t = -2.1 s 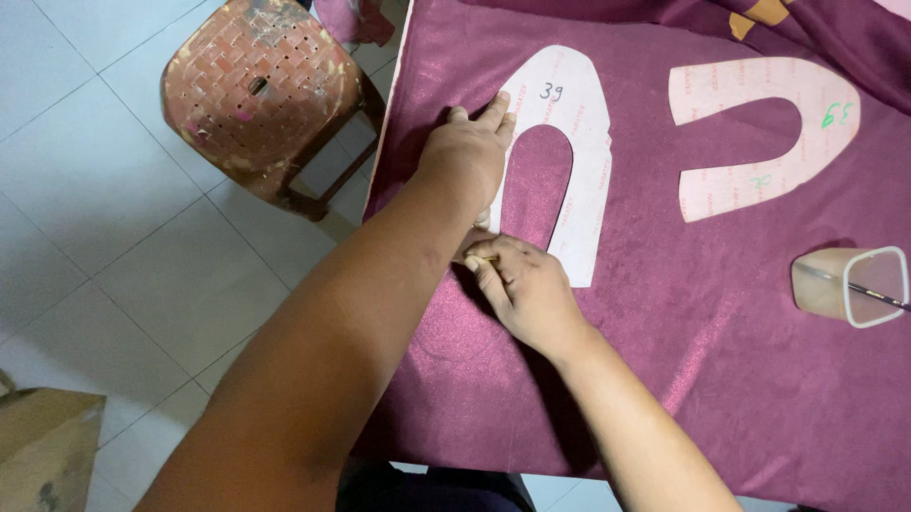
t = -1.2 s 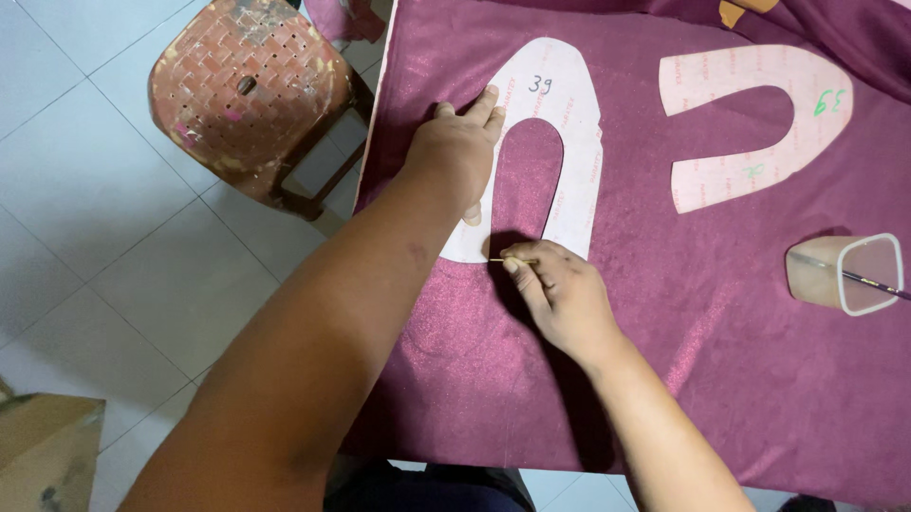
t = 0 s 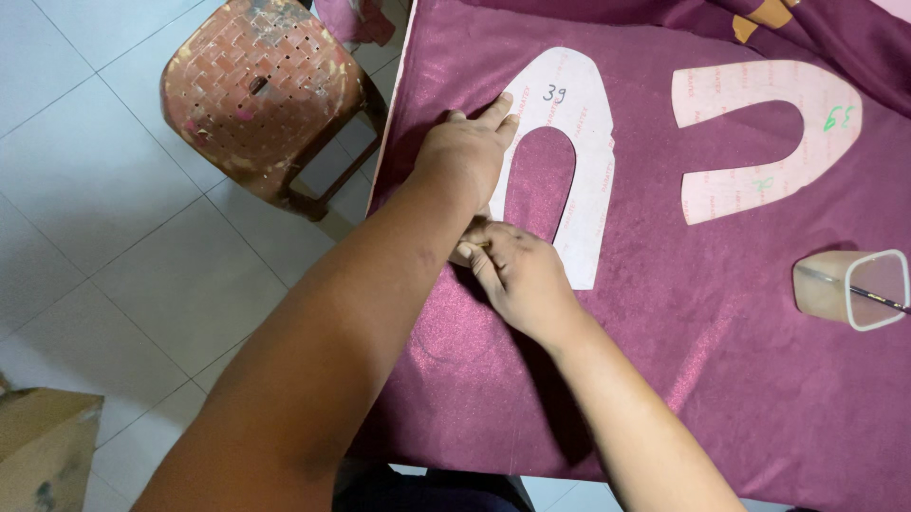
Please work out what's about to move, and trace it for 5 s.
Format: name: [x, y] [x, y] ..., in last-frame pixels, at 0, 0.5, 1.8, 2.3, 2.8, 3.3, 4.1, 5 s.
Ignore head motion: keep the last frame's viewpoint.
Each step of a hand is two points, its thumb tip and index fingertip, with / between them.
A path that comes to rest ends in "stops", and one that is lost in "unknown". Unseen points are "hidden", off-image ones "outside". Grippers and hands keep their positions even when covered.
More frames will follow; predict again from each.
pale U-shaped shoe template with black 39: [552, 111] [552, 111] [264, 149] [337, 167] [343, 175] [344, 178] [344, 181] [334, 200]
thin gold marking pen refill: [478, 245] [556, 256] [499, 292] [499, 283] [483, 282] [486, 288] [487, 291] [545, 215]
left hand: [455, 211]/[508, 113] [461, 214]/[506, 109] [310, 254]/[353, 248] [335, 253]/[381, 257] [337, 257]/[378, 258] [337, 262]/[373, 263] [334, 262]/[375, 266] [324, 285]/[369, 285]
right hand: [467, 252]/[473, 244] [549, 256]/[540, 255] [525, 271]/[498, 277] [486, 284]/[491, 281] [471, 286]/[468, 276] [473, 292]/[474, 287] [474, 296]/[475, 293] [540, 216]/[543, 213]

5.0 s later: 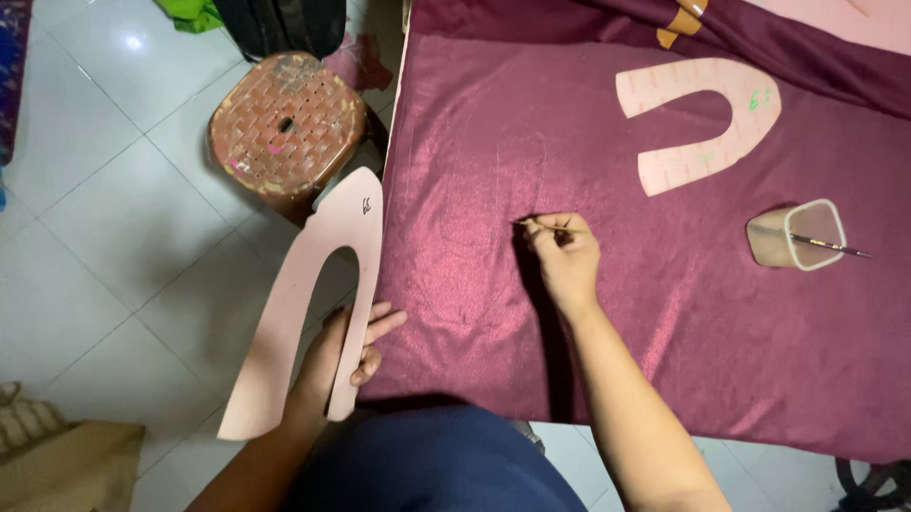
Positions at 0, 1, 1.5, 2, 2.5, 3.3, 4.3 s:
pale U-shaped shoe template with black 39: [350, 226] [325, 278] [327, 283] [328, 285] [329, 277] [294, 221] [351, 176]
thin gold marking pen refill: [541, 226] [553, 106] [560, 105] [562, 108] [568, 122] [624, 295] [720, 304]
left hand: [344, 306]/[385, 306] [324, 349]/[369, 358] [331, 355]/[371, 363] [331, 358]/[374, 364] [330, 349]/[373, 355] [271, 290]/[298, 296] [327, 253]/[346, 261]
right hand: [536, 227]/[539, 224] [542, 105]/[543, 106] [545, 100]/[549, 104] [549, 104]/[554, 107] [572, 116]/[575, 119] [609, 306]/[623, 282] [705, 303]/[724, 289]

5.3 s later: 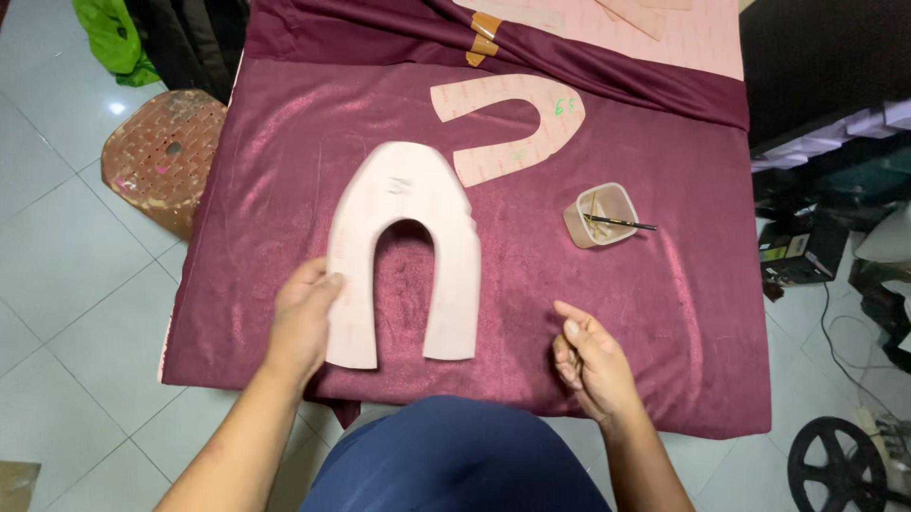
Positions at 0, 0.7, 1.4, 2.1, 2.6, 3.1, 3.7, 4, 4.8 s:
pale U-shaped shoe template with black 39: [404, 201] [612, 420] [556, 335] [490, 289] [482, 287] [475, 288] [450, 290] [451, 290] [465, 292]
pink U-shaped shoe template with green 39: [554, 111] [556, 121] [557, 76] [503, 100] stops
thin gold marking pen refill: hidden hidden [613, 342] [545, 276] [539, 275] [535, 278] [526, 269] [527, 267] [542, 267]
left hand: [337, 280]/[346, 263] [469, 216]/[466, 166] [423, 119]/[421, 98] [370, 294]/[364, 261] [424, 287]/[420, 247] [420, 285]/[418, 246] [394, 286]/[393, 249] [387, 281]/[395, 252] [410, 285]/[409, 253]
right hand: [574, 328]/[560, 314] [688, 445]/[639, 433] [606, 350]/[652, 299] [523, 281]/[535, 271] [515, 282]/[536, 272] [510, 284]/[527, 272] [518, 280]/[517, 250] [518, 282]/[516, 248] [527, 277]/[528, 251]

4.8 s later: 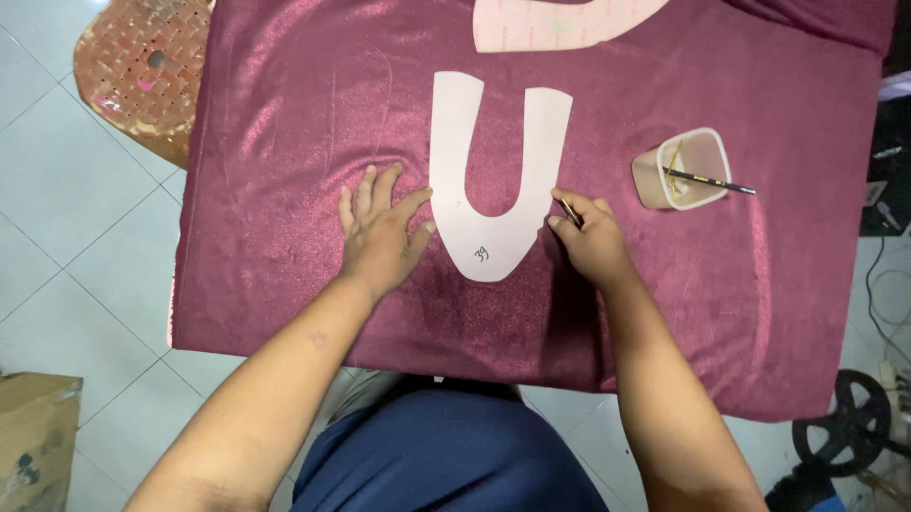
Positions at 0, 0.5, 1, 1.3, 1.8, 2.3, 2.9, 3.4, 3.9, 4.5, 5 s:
thin gold marking pen refill: [571, 212] [593, 155] [589, 145] [586, 145] [589, 146] [589, 144] [578, 138] [580, 135] [588, 133] [591, 130] [595, 129]
left hand: [430, 228]/[429, 193] [414, 294]/[403, 256] [460, 327]/[414, 288] [459, 329]/[432, 289] [463, 326]/[435, 289] [461, 320]/[434, 285] [447, 313]/[419, 278] [454, 314]/[419, 272] [465, 311]/[420, 271] [462, 308]/[434, 269] [465, 301]/[437, 263]
right hand: [554, 222]/[557, 193] [576, 158]/[582, 137] [560, 156]/[581, 116] [557, 159]/[574, 121] [563, 159]/[575, 130] [566, 158]/[573, 128] [556, 151]/[560, 123] [560, 148]/[564, 119] [567, 148]/[571, 120] stops

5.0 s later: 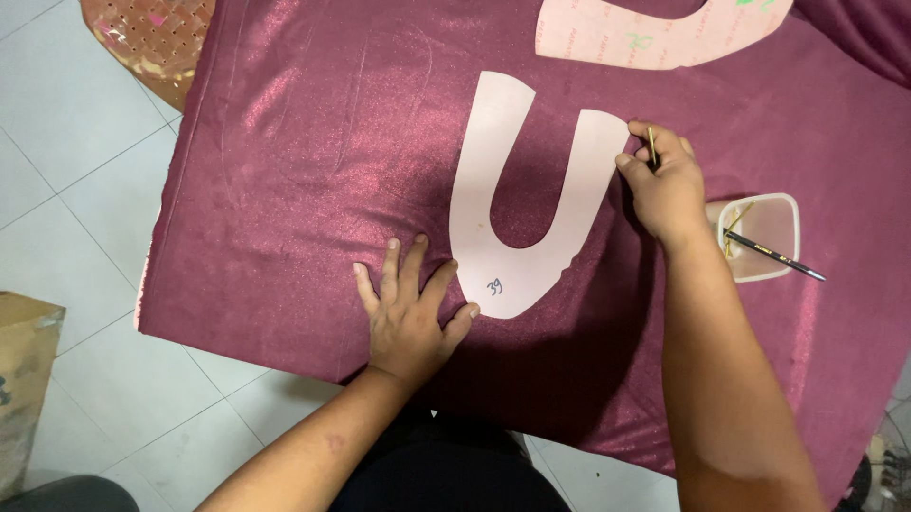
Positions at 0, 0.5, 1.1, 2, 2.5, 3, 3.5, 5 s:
thin gold marking pen refill: [652, 148] [652, 145] [517, 169] [508, 150] [524, 107] [535, 75] [533, 83] [571, 104]
left hand: [475, 311]/[452, 264] [475, 300]/[471, 224] [519, 247]/[506, 206] [536, 249]/[518, 210] [527, 220]/[513, 183] [500, 230]/[516, 154] [509, 215]/[515, 155] [502, 216]/[508, 164]
right hand: [622, 161]/[634, 129] [624, 159]/[637, 126] [524, 156]/[521, 166] [501, 147]/[503, 148] [519, 108]/[520, 108] [529, 78]/[535, 79] [534, 77]/[536, 79] [575, 100]/[579, 99]

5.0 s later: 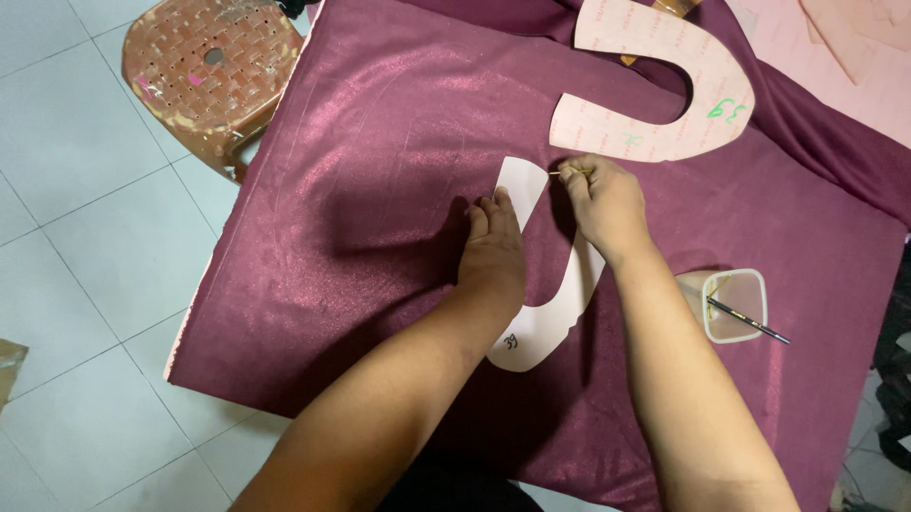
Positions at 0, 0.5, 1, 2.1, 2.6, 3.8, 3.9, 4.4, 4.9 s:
thin gold marking pen refill: [562, 172] [564, 176] [554, 185] [526, 243] [531, 287] [564, 283] [571, 276] [539, 296] [572, 252]
left hand: [495, 269]/[502, 220] [502, 254]/[502, 203] [475, 312]/[500, 212] [473, 313]/[505, 191] [476, 315]/[507, 189] [472, 316]/[503, 193] [475, 317]/[502, 193] [472, 313]/[498, 192] [457, 308]/[488, 198]
right hand: [566, 169]/[568, 168] [565, 176]/[566, 172] [555, 181]/[554, 179] [531, 251]/[524, 246] [540, 292]/[536, 282] [574, 280]/[567, 279] [580, 279]/[574, 273] [533, 294]/[531, 291] [569, 248]/[565, 247]

